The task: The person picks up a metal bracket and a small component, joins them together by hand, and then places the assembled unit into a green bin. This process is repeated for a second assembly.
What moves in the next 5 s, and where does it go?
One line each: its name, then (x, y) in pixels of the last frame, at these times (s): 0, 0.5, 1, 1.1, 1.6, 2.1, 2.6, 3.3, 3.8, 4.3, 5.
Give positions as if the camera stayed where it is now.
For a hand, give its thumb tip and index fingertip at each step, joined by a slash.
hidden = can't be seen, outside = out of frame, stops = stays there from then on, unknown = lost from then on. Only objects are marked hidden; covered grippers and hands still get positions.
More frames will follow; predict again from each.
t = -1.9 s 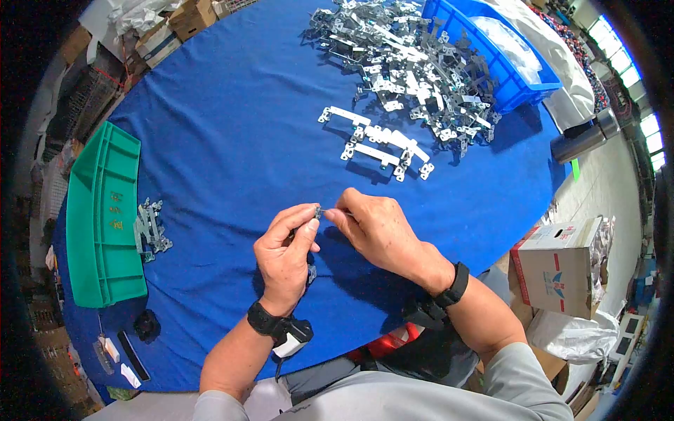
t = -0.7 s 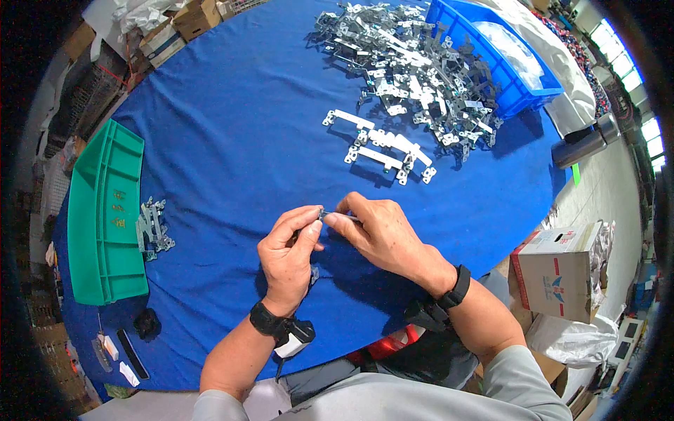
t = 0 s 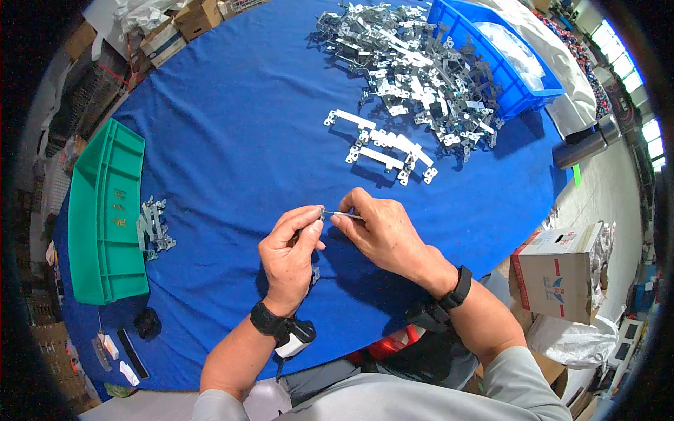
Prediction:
metal bracket: (318, 238) (319, 238) (317, 239) (317, 239) (317, 239) (319, 240) (319, 240) (320, 241) (320, 240) (318, 247) (315, 256)
metal bracket: (419, 155) (419, 155) (419, 155) (419, 155) (419, 155) (419, 155) (419, 155) (419, 155) (419, 155) (419, 155) (427, 134)
small thin screwdriver: (351, 216) (348, 216) (344, 216) (342, 215) (345, 218) (336, 216) (345, 218) (347, 221) (348, 220) (390, 173) hidden
right hand: (335, 218)/(353, 216) (335, 221)/(348, 219) (335, 221)/(343, 215) (335, 221)/(343, 214) (333, 222)/(342, 215) (334, 223)/(344, 217) (332, 221)/(347, 220) (331, 223)/(349, 220) (332, 221)/(348, 220) (380, 176)/(387, 174) (429, 142)/(437, 142)

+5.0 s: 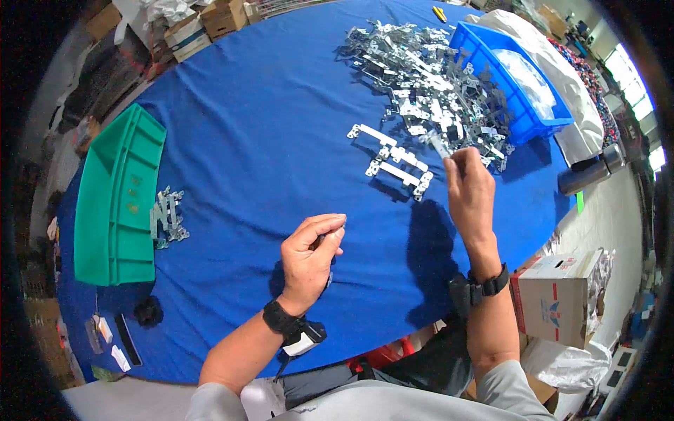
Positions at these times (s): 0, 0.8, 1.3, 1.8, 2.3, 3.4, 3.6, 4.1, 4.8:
metal bracket: (333, 259) (179, 226) hidden hidden hidden hidden hidden hidden hidden
metal bracket: (444, 155) (376, 206) (375, 206) (369, 209) (377, 240) (339, 245) stops
small thin screwdriver: hidden hidden hidden (393, 214) hidden hidden hidden (375, 208) (376, 215)
left hand: (340, 230)/(344, 219) (178, 193)/(177, 182) (188, 192)/(187, 186) (298, 198)/(297, 180) (390, 252)/(377, 184) (329, 218)/(345, 219) (335, 222)/(350, 217) (336, 225)/(343, 214) (339, 223)/(344, 209)
right hand: (446, 162)/(453, 162) (384, 211)/(393, 208) (385, 211)/(394, 208) (378, 215)/(388, 208) (376, 218)/(378, 220) (350, 226)/(351, 232) (354, 222)/(353, 227) (371, 212)/(367, 205) (372, 219)/(373, 212)

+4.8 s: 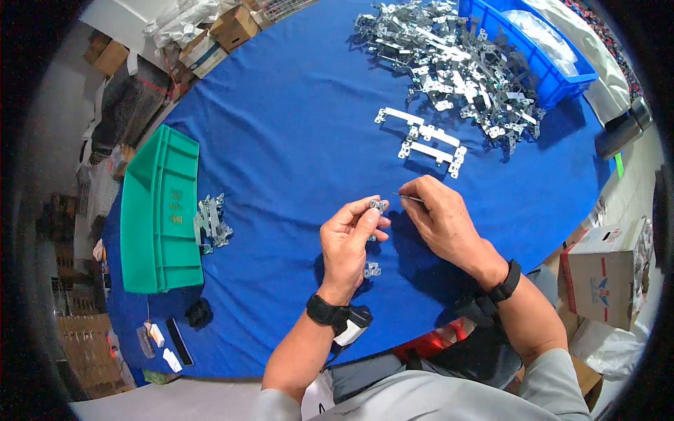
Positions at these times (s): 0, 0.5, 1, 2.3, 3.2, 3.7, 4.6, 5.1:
small thin screwdriver: (410, 198) (405, 201) (393, 204) (394, 205) (395, 207) (388, 204) (398, 206) (394, 204)
right hand: (406, 203)/(406, 195) (401, 207)/(403, 201) (393, 208)/(397, 205) (388, 211)/(396, 205) (386, 211)/(399, 208) (386, 209)/(405, 209) stops

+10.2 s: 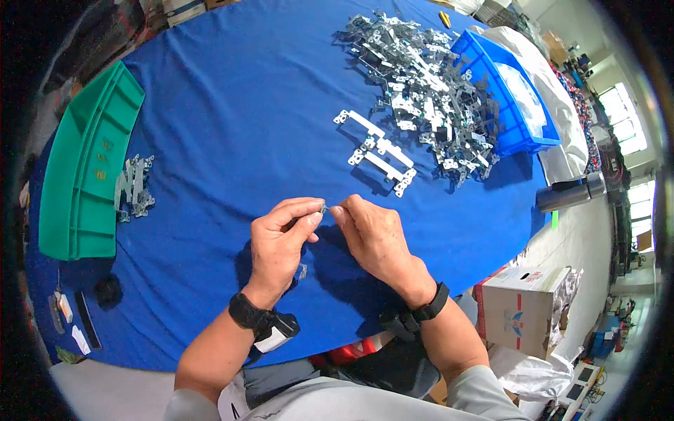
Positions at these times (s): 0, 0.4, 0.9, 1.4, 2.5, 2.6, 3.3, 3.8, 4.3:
small thin screwdriver: (334, 207) (334, 208) (334, 208) (335, 209) (335, 208) (335, 208) (347, 214) (336, 209) (348, 215)

